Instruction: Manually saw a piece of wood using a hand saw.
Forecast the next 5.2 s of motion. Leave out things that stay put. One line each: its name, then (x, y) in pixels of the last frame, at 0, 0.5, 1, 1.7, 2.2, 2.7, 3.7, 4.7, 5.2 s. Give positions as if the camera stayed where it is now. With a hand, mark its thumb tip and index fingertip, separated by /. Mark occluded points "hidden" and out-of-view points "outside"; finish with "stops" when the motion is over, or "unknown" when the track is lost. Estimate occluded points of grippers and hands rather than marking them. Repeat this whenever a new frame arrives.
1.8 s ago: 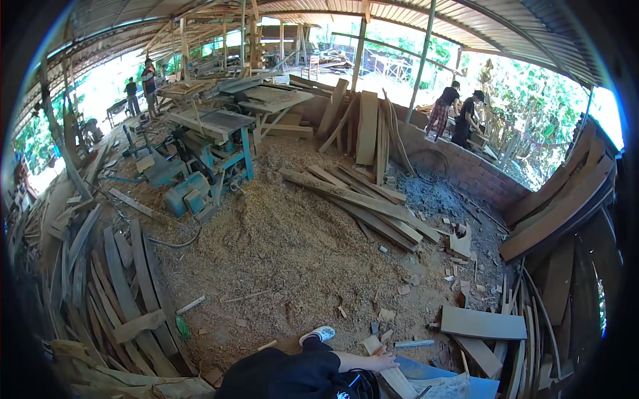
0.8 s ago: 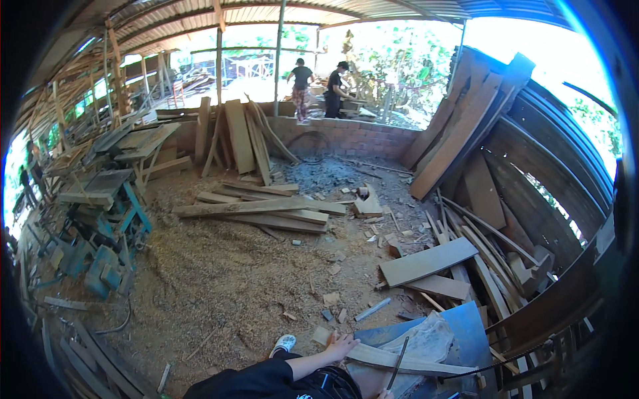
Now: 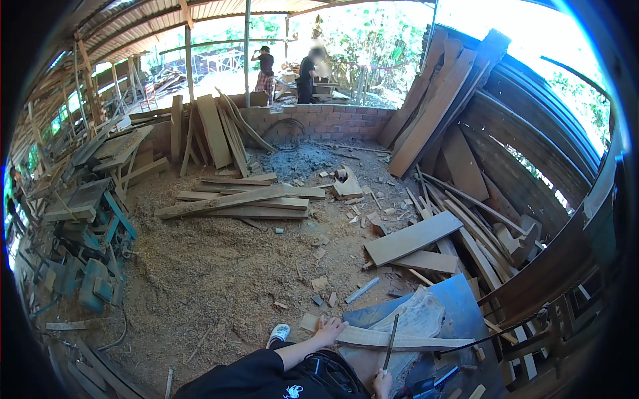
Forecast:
right hand: (381, 369)/(378, 374) (380, 371)/(377, 377) (380, 371)/(376, 377) (382, 370)/(377, 377) (380, 372)/(378, 376) (384, 371)/(384, 375) (387, 373)/(389, 378) (388, 359)/(390, 364) (387, 361)/(389, 366)

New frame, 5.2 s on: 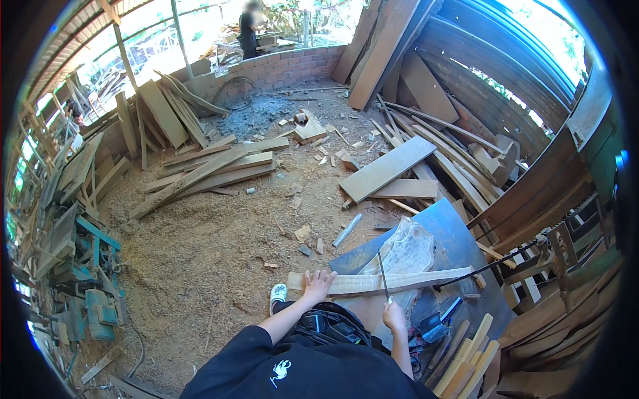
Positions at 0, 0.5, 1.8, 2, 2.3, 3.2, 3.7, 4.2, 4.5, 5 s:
thin hand saw with metal handle: (384, 277) (384, 279) (385, 279) (382, 267) (383, 278) (388, 271) (369, 267) (364, 275) (362, 276) (342, 261)
left hand: (327, 292)/(335, 274) (325, 288)/(335, 273) (324, 290)/(336, 274) (322, 290)/(335, 273) (319, 295)/(333, 275) (353, 250)/(343, 230) (352, 235)/(343, 213) (333, 227)/(319, 209) (328, 227)/(314, 208) (314, 226)/(306, 206)
right hand: (386, 304)/(390, 308) (385, 306)/(389, 311) (383, 304)/(387, 309) (382, 295)/(386, 301) (385, 306)/(389, 310) (394, 310)/(398, 315) (384, 311)/(391, 313) (376, 305)/(381, 305) (375, 307)/(380, 307) (368, 305)/(379, 301)

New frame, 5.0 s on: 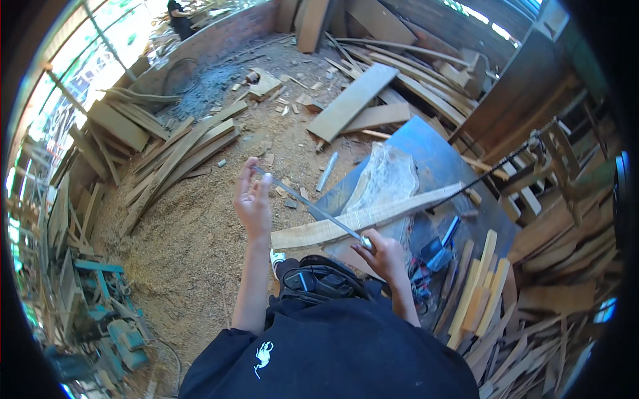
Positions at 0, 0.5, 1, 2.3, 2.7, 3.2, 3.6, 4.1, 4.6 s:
thin hand saw with metal handle: (313, 206) (304, 206) (308, 210) (378, 232) (369, 205) (371, 214) (375, 225) (370, 206) (371, 210)
left hand: (268, 177)/(255, 160) (254, 182)/(241, 162) (264, 180)/(248, 158) (293, 252)/(294, 227) (295, 251)/(296, 229) (293, 246)/(293, 227) (292, 246)/(293, 227) (295, 256)/(295, 231) (295, 257)/(295, 231)
right hand: (353, 248)/(365, 240) (345, 242)/(358, 238) (343, 239)/(351, 238) (387, 264)/(390, 270) (379, 239)/(382, 245) (379, 243)/(384, 250) (383, 255)/(388, 261) (378, 237)/(383, 245) (381, 242)/(386, 248)

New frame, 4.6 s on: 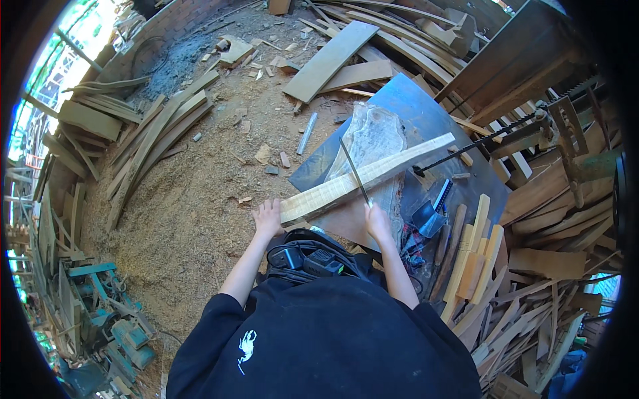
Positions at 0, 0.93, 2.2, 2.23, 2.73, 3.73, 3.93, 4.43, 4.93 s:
thin hand saw with metal handle: (355, 174) (358, 182) (355, 183) (355, 183) (354, 184) (349, 179) (351, 182) (352, 184) (356, 187)
right hand: (368, 207)/(374, 214) (371, 214)/(378, 220) (380, 211)/(383, 207) (380, 211)/(383, 206) (381, 211)/(385, 207) (375, 206)/(380, 199) (377, 208)/(379, 202) (378, 210)/(382, 205) (384, 209)/(387, 205)

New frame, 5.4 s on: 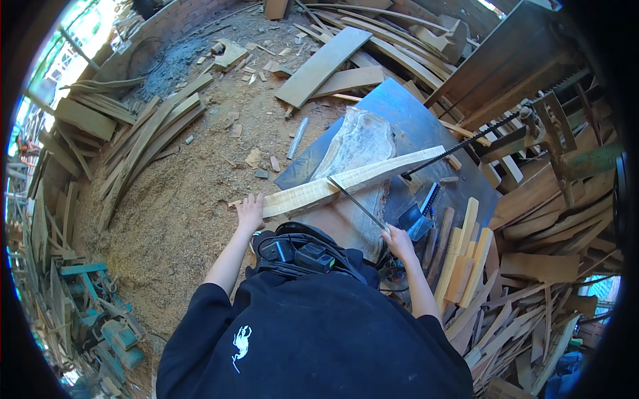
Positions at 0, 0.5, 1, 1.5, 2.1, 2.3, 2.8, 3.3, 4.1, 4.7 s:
thin hand saw with metal handle: (359, 205) (361, 204) (375, 215) (341, 184) (329, 175) (332, 179) (329, 176) (340, 189) (344, 206) (355, 228)
left hand: (259, 223)/(260, 197) (259, 221)/(260, 197) (261, 222)/(261, 196) (267, 229)/(263, 206) (270, 230)/(266, 207) (271, 229)/(266, 208) (276, 230)/(270, 213) (270, 231)/(264, 207) (262, 228)/(259, 200) (260, 222)/(260, 199)
right hand: (383, 232)/(386, 229) (390, 230)/(394, 228) (405, 240)/(408, 237) (362, 215)/(367, 214) (349, 207)/(353, 207) (351, 209)/(356, 211) (353, 203)/(358, 205) (356, 221)/(361, 223) (358, 243)/(362, 241) (337, 263)/(334, 269)

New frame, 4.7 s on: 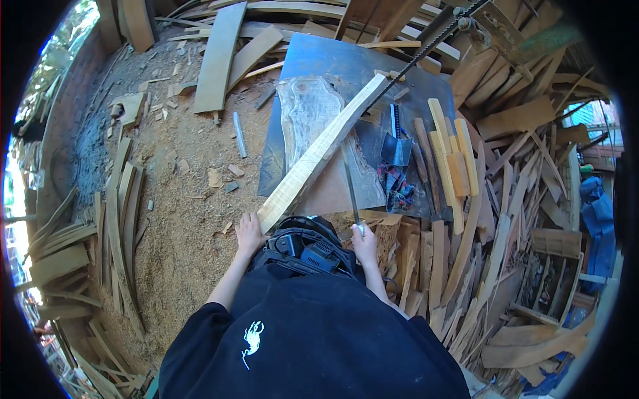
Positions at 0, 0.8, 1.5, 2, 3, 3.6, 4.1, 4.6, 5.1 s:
long curved pale wooden plank: (318, 154) (311, 148) (303, 153) (305, 157) stops
thin hand saw with metal handle: (350, 188) (329, 178) (332, 177) (333, 172) (301, 138) (309, 149) (329, 167) (325, 164) (306, 144)
left hand: (268, 236)/(255, 216) (255, 226)/(233, 208) (240, 231)/(225, 240) (246, 213)/(224, 210) (249, 213)/(237, 216) stops
right hand: (356, 226)/(356, 231) (346, 208)/(352, 210) (356, 204)/(361, 205) (356, 200)/(361, 201) (321, 166)/(327, 169) (332, 175)/(338, 177) (350, 194)/(356, 196) (346, 191)/(353, 193) (328, 174)/(333, 176)

